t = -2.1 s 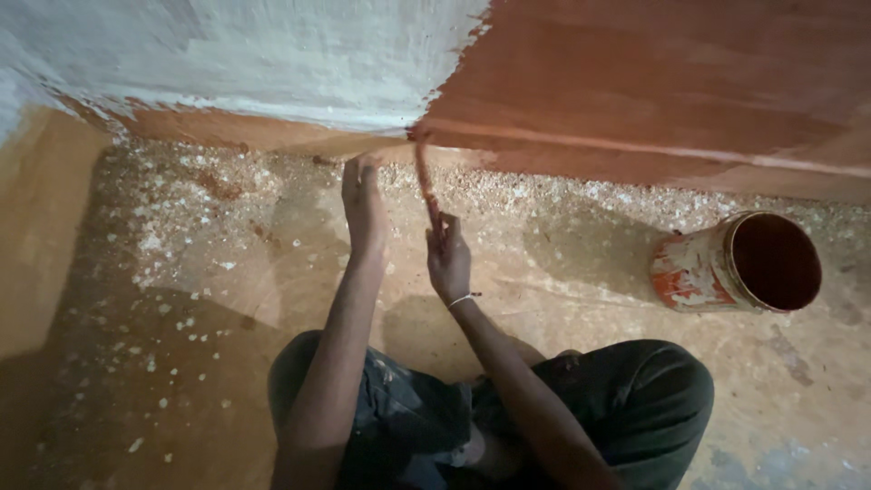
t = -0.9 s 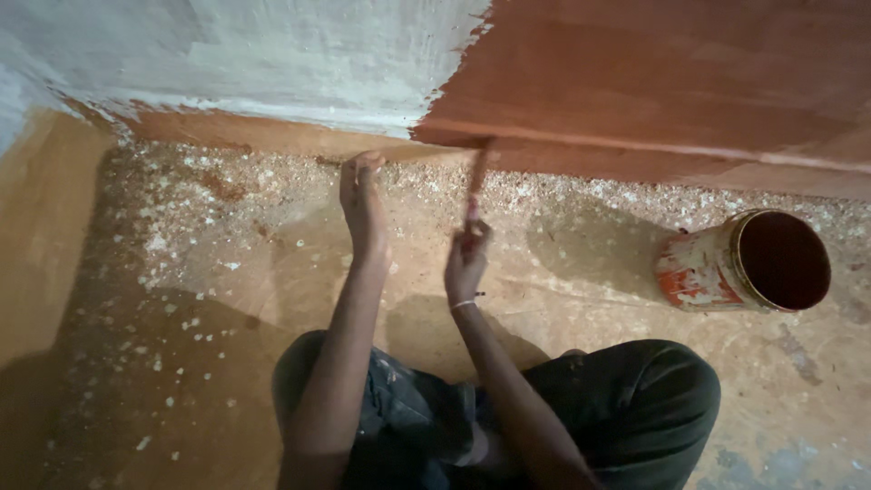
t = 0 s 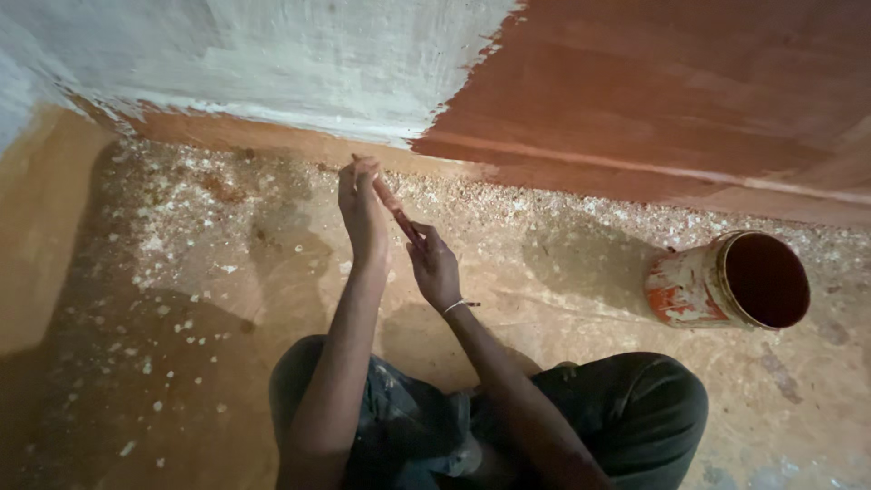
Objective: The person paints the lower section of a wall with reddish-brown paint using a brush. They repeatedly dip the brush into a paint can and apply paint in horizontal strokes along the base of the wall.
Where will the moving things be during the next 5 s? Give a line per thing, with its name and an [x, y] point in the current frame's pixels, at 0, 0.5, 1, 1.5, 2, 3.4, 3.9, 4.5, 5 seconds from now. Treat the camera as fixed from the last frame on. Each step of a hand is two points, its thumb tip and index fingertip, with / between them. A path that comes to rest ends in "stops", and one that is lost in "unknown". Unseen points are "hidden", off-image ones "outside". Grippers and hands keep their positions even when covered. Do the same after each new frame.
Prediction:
paintbrush with red handle: [396, 210] [463, 202] [556, 217] [476, 205] [451, 211] [474, 211] [549, 212] [594, 225] [504, 187]
left hand: [367, 170]/[376, 165] [366, 167]/[379, 163] [376, 170]/[386, 164] [380, 173]/[391, 171] [397, 178]/[409, 176] [405, 182]/[416, 185] [405, 184]/[419, 187] [392, 177]/[407, 180] [364, 176]/[382, 175]
right hand: [414, 242]/[420, 225] [453, 235]/[466, 224] [539, 244]/[551, 236] [486, 242]/[492, 225] [462, 249]/[468, 235] [491, 253]/[497, 238] [534, 241]/[546, 228] [562, 252]/[575, 247] [507, 223]/[512, 206]

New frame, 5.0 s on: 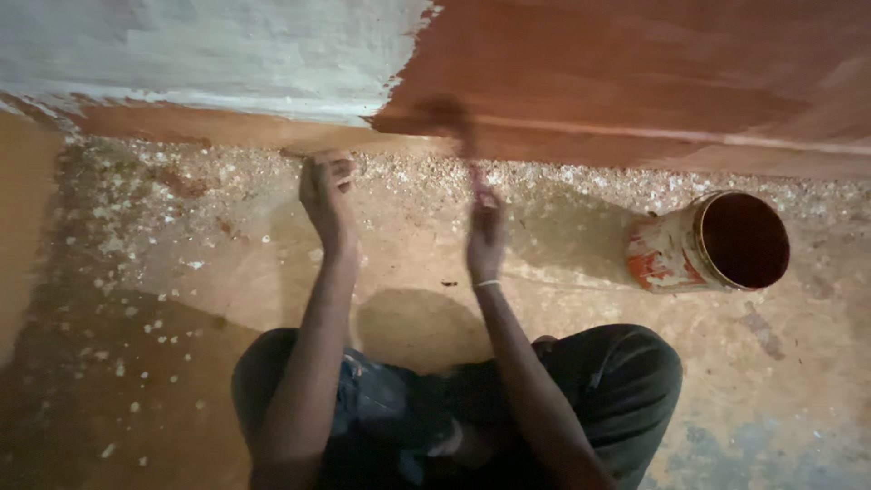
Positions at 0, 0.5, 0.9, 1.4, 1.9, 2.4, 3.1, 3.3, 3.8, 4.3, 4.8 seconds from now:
paintbrush with red handle: [474, 166] [386, 168] [552, 176] [548, 157] [520, 170] [574, 179] [521, 183] [448, 201] [494, 189] [557, 201] [555, 190]
left hand: [321, 164]/[341, 162] [327, 161]/[348, 160] [331, 160]/[351, 164] [330, 156]/[351, 159] [358, 161]/[374, 164] [357, 163]/[375, 167] [363, 166]/[380, 173] [365, 165]/[382, 172] [370, 168]/[385, 173] [373, 167]/[388, 174] [378, 172]/[389, 178]
right hand: [478, 203]/[483, 185] [409, 215]/[417, 195] [523, 214]/[543, 206] [544, 203]/[552, 191] [533, 216]/[536, 208] [561, 212]/[571, 202] [511, 232]/[523, 209] [472, 240]/[476, 218] [493, 234]/[497, 215] [528, 233]/[543, 221] [544, 221]/[551, 211]

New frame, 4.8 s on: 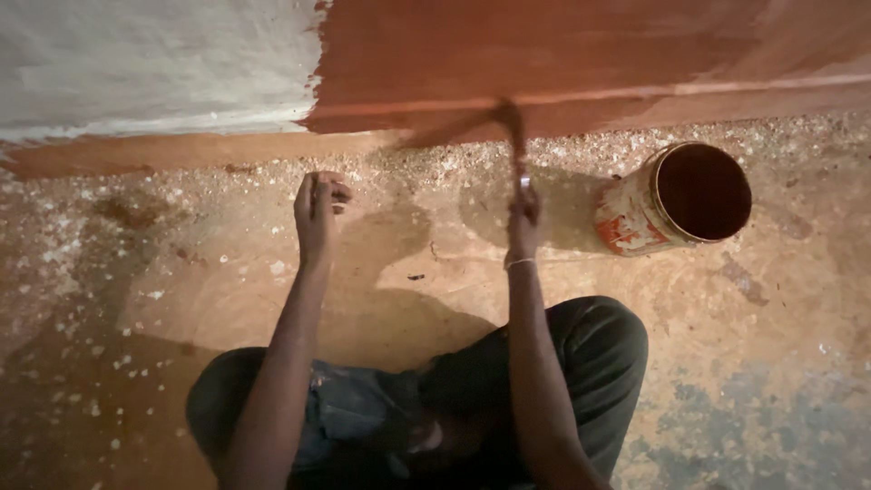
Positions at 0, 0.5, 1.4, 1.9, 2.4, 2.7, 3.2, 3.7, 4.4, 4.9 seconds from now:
paintbrush with red handle: [521, 163] [543, 191] [798, 253] [714, 219] [742, 243] [782, 261] [835, 249] [825, 277] [748, 285] [764, 284]
left hand: [324, 177]/[338, 180] [378, 193]/[387, 195] [654, 195]/[660, 171] [652, 199]/[653, 174] [645, 202]/[650, 176] stops
right hand: [515, 197]/[520, 185] [550, 253]/[544, 241] [798, 311]/[817, 294] [739, 240]/[725, 227] [797, 271]/[786, 293] [865, 286]/[839, 298] outside outside/[858, 297] [815, 327]/[787, 334] [797, 308]/[784, 303]

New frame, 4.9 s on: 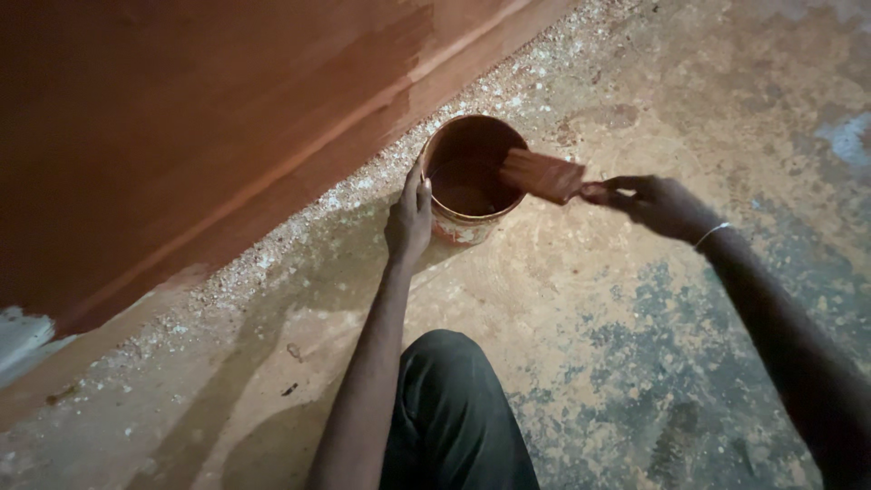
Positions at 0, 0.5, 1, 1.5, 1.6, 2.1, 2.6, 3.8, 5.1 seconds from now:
paintbrush with red handle: [572, 185] [583, 177] [592, 188] [338, 292] [276, 356] [218, 464] outside [195, 316] [178, 349]
left hand: [427, 183]/[419, 157] [427, 183]/[418, 157] [389, 203]/[379, 177] [179, 412]/[183, 381] [157, 433]/[160, 401] outside outside [115, 358]/[116, 341] [13, 406]/[33, 404]
right hand: [603, 193]/[601, 188] [609, 191]/[610, 182] [596, 229]/[581, 223] [358, 361]/[345, 335] [300, 416]/[289, 392] outside outside [217, 338]/[225, 340] [211, 380]/[213, 361]

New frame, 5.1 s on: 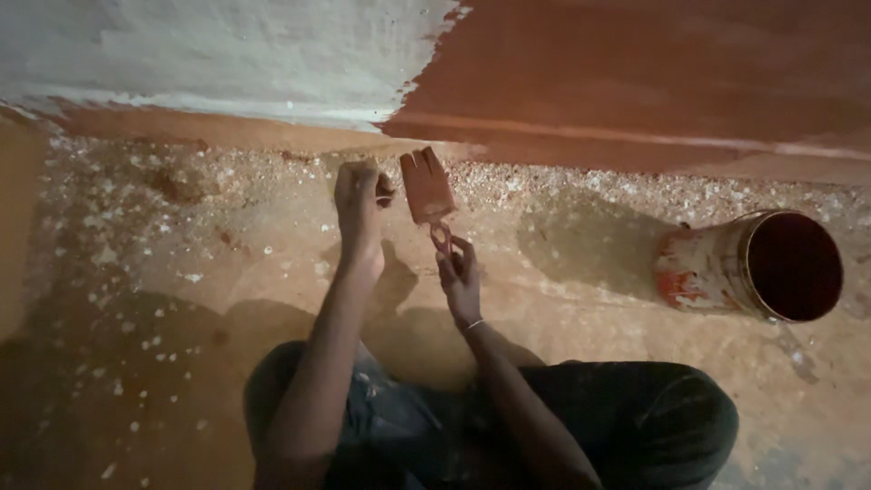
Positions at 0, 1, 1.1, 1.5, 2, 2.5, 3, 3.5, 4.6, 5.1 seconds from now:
paintbrush with red handle: [435, 214] [491, 210] [429, 205] [482, 213] [422, 201] [392, 207] [483, 212] [514, 199] [415, 211] [546, 218]
left hand: [374, 167]/[377, 176] [353, 162]/[361, 162] [350, 162]/[359, 164] [331, 156]/[351, 160] [326, 158]/[344, 161] [327, 159]/[343, 161] [328, 156]/[346, 164] [336, 157]/[352, 164] [338, 160]/[355, 167] [349, 161]/[367, 173]
right hand: [439, 257]/[446, 244] [471, 245]/[480, 238] [428, 243]/[431, 232] [469, 241]/[475, 233] [428, 244]/[438, 227] [401, 246]/[410, 224] [456, 240]/[476, 228] [499, 234]/[516, 219] [432, 253]/[440, 233] [528, 241]/[535, 237]

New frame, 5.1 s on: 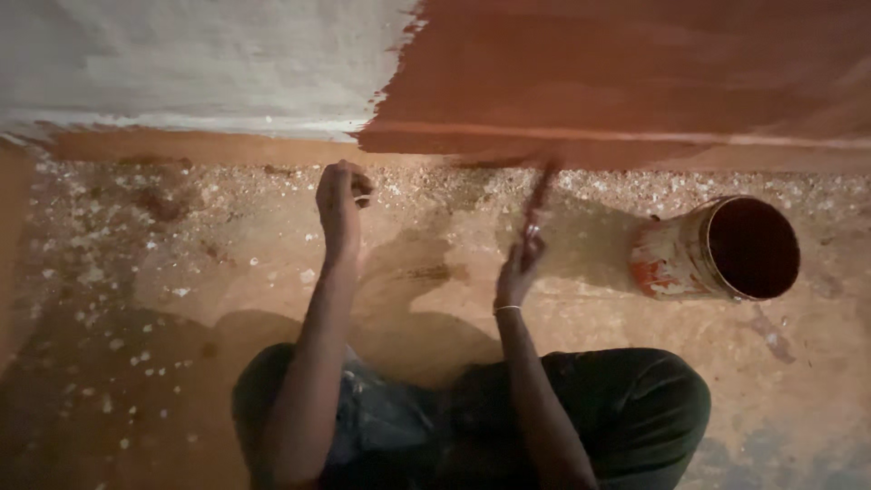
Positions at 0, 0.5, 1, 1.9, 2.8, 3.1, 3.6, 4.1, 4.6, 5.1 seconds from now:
paintbrush with red handle: [533, 214] [534, 210] [617, 218] [712, 277] [536, 183] [473, 192] [571, 197] [518, 184] [413, 185] [423, 178]
left hand: [341, 163]/[359, 174] [351, 163]/[365, 175] [449, 206]/[447, 207] [656, 263]/[656, 225] [405, 210]/[415, 224] [378, 182]/[397, 176] [353, 172]/[365, 195] [350, 175]/[353, 180] [357, 166]/[367, 143] [318, 159]/[334, 202]
right hand: [517, 237]/[523, 233] [518, 243]/[528, 235] [587, 251]/[595, 245] [678, 309]/[671, 304] [530, 239]/[536, 232] [484, 231]/[478, 225] [549, 216]/[545, 223] [510, 220]/[511, 217] [439, 227]/[436, 220] [433, 215]/[435, 210]

